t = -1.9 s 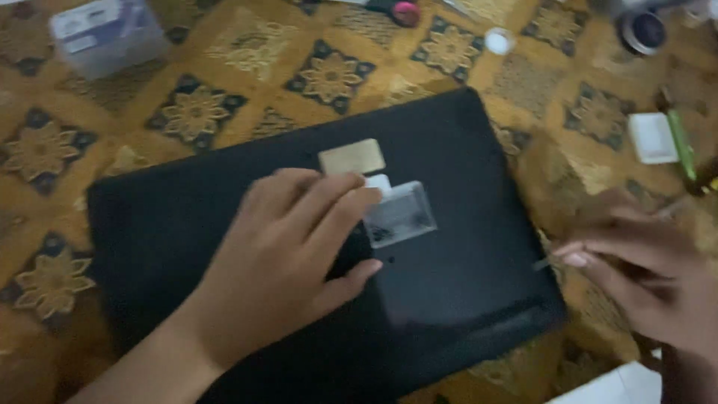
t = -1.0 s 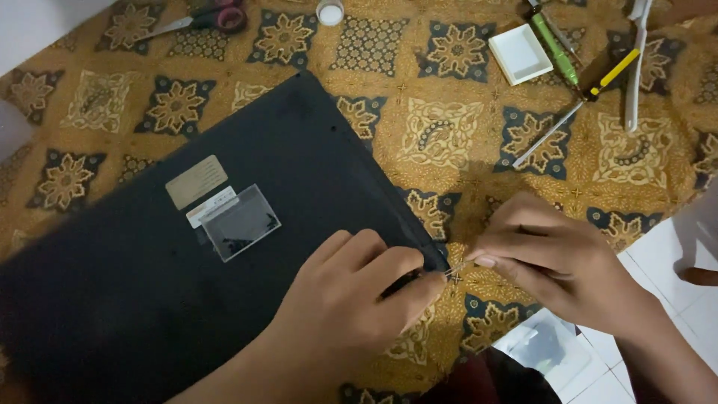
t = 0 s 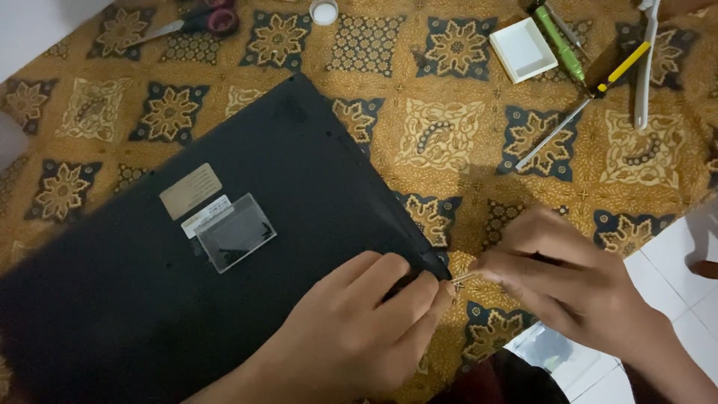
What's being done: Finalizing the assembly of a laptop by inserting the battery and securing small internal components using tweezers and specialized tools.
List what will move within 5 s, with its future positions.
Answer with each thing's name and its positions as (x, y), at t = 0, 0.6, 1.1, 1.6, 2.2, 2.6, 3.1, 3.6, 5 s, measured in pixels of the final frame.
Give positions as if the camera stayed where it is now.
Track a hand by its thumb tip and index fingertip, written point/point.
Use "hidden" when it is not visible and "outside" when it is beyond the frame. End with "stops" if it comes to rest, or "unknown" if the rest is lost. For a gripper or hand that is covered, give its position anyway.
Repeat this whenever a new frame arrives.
metal tweezers: (464, 277) (467, 277) (467, 276) (511, 252) (288, 191) (275, 206) (270, 217) (277, 206) (349, 124)
small clear plastic screw box: (236, 233) (236, 233) (236, 233) (236, 233) (236, 233) (232, 232) (237, 237) (231, 238) (251, 245)
left hand: (451, 296)/(427, 307) (450, 296)/(417, 317) (456, 300)/(438, 300) (430, 312)/(440, 280) (224, 285)/(183, 185) (223, 286)/(193, 210) (221, 285)/(194, 220) (217, 285)/(185, 224) (232, 286)/(209, 218)
right hand: (501, 280)/(477, 259) (502, 284)/(479, 264) (502, 281)/(479, 261) (535, 262)/(515, 244) (320, 186)/(292, 176) (321, 203)/(263, 194) (305, 199)/(260, 206) (309, 204)/(267, 196) (364, 112)/(346, 109)

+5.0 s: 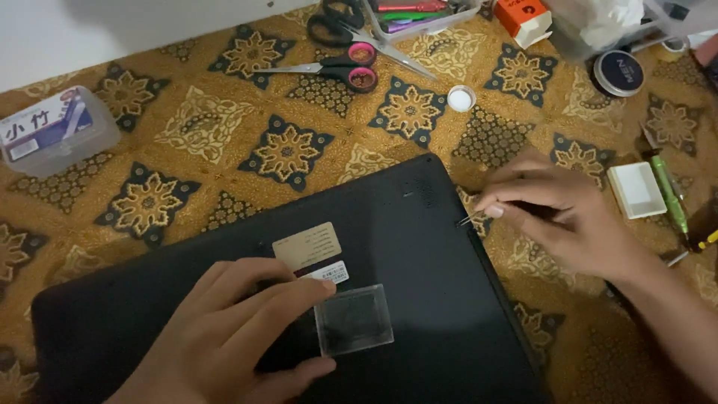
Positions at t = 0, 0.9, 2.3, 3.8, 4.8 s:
metal tweezers: (472, 217) (475, 214) (376, 300) (385, 223) (411, 221)
small clear plastic screw box: (355, 320) (355, 321) (345, 300) (309, 260) hidden
left hand: (330, 363)/(332, 290) (332, 360)/(331, 293) (338, 337)/(345, 283) (316, 294)/(304, 240) (392, 235)/(395, 199)
right hand: (492, 211)/(475, 203) (499, 210)/(485, 199) (400, 310)/(382, 283) (402, 231)/(397, 215) (432, 225)/(418, 214)

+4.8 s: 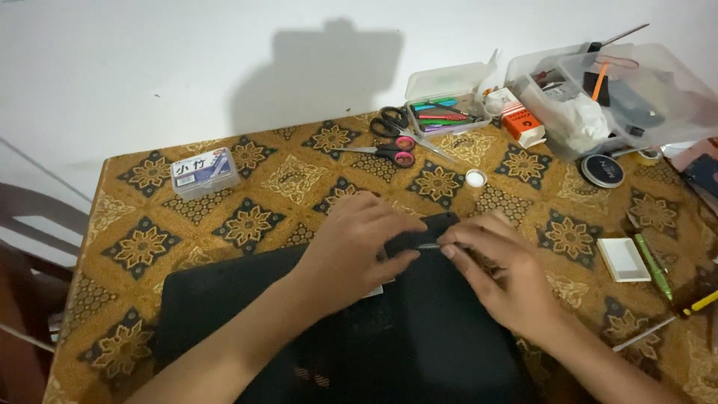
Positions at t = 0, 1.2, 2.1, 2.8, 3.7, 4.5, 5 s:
metal tweezers: (433, 246) (437, 245) (434, 249) (468, 213) (465, 214) (469, 209) (476, 201)
small clear plastic screw box: hidden hidden hidden (364, 267) (365, 273) (367, 271) (371, 282)
left hand: (419, 253)/(423, 228) (417, 247)/(424, 234) (425, 256)/(427, 238) (373, 311)/(357, 236) (361, 305)/(357, 243) (360, 304)/(356, 241) (362, 313)/(365, 249)
right hand: (447, 248)/(438, 243) (454, 255)/(446, 239) (451, 254)/(444, 243) (478, 216)/(473, 210) (474, 221)/(468, 211) (476, 217)/(471, 207) (482, 193)/(479, 189)

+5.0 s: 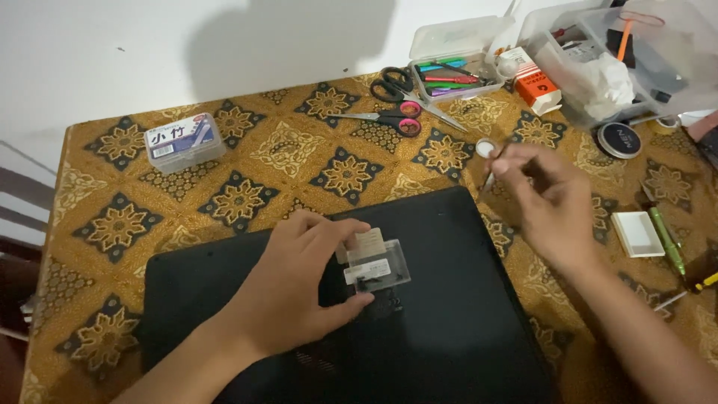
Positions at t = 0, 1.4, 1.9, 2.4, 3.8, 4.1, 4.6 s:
metal tweezers: (491, 175) hidden (415, 273) (412, 274) (402, 270) (346, 272) (336, 294)
small clear plastic screw box: (378, 266) (383, 276) (383, 274) (385, 274) (384, 282) stops
left hand: (369, 299)/(371, 229) (373, 310)/(378, 237) (374, 306)/(375, 242) (377, 306)/(377, 242) (365, 326)/(370, 232) (293, 305)/(293, 271) (289, 329)/(280, 319)
right hand: (498, 167)/(495, 162) (473, 229)/(456, 210) (439, 279)/(420, 264) (446, 279)/(422, 266) (428, 282)/(407, 258) (361, 275)/(352, 268) (352, 295)/(340, 291)

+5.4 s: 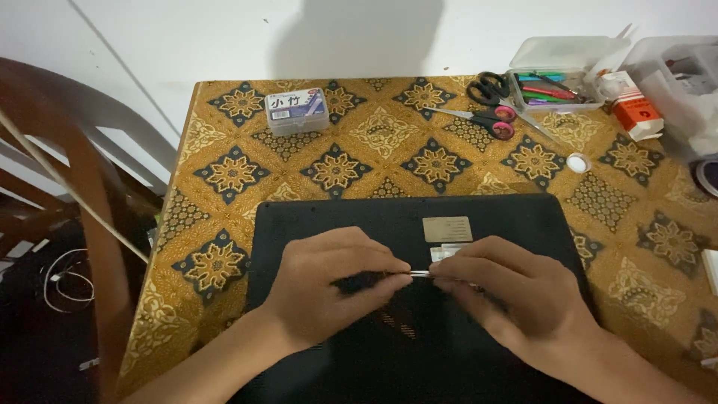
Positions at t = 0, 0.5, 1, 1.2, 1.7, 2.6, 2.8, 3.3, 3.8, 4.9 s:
metal tweezers: (422, 273) (326, 295) (289, 268) (265, 272) (265, 270) (294, 246) (360, 215) (243, 267) hidden (468, 263)
left hand: (405, 279)/(407, 271) (309, 307)/(315, 296) (201, 261)/(231, 239) (214, 273)/(245, 242) (206, 277)/(247, 246) (208, 271)/(245, 257) (207, 271)/(247, 255) (205, 266)/(246, 255) (202, 266)/(246, 253) (208, 264)/(253, 246)
right hand: (449, 292)/(434, 271) (343, 301)/(333, 291) (305, 274)/(298, 266) (281, 278)/(274, 271) (280, 275)/(274, 266) (312, 258)/(302, 237) (372, 230)/(366, 213) (253, 259)/(253, 241) (343, 235)/(336, 212) (500, 270)/(471, 250)

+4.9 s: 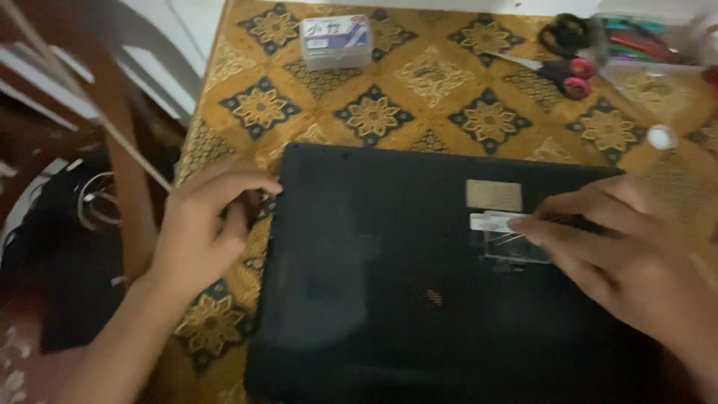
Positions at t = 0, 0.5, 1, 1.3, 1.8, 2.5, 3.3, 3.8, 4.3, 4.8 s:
metal tweezers: (512, 236) (514, 226) (516, 217) (524, 223) (363, 311) (260, 390) (339, 350) stops
left hand: (230, 202)/(278, 189) (221, 204)/(272, 198) (217, 214)/(272, 200) (222, 207)/(270, 193) (269, 339)/(292, 293) outside (256, 389)/(247, 380) (258, 389)/(254, 381) (248, 403)/(259, 375) (243, 403)/(258, 371)

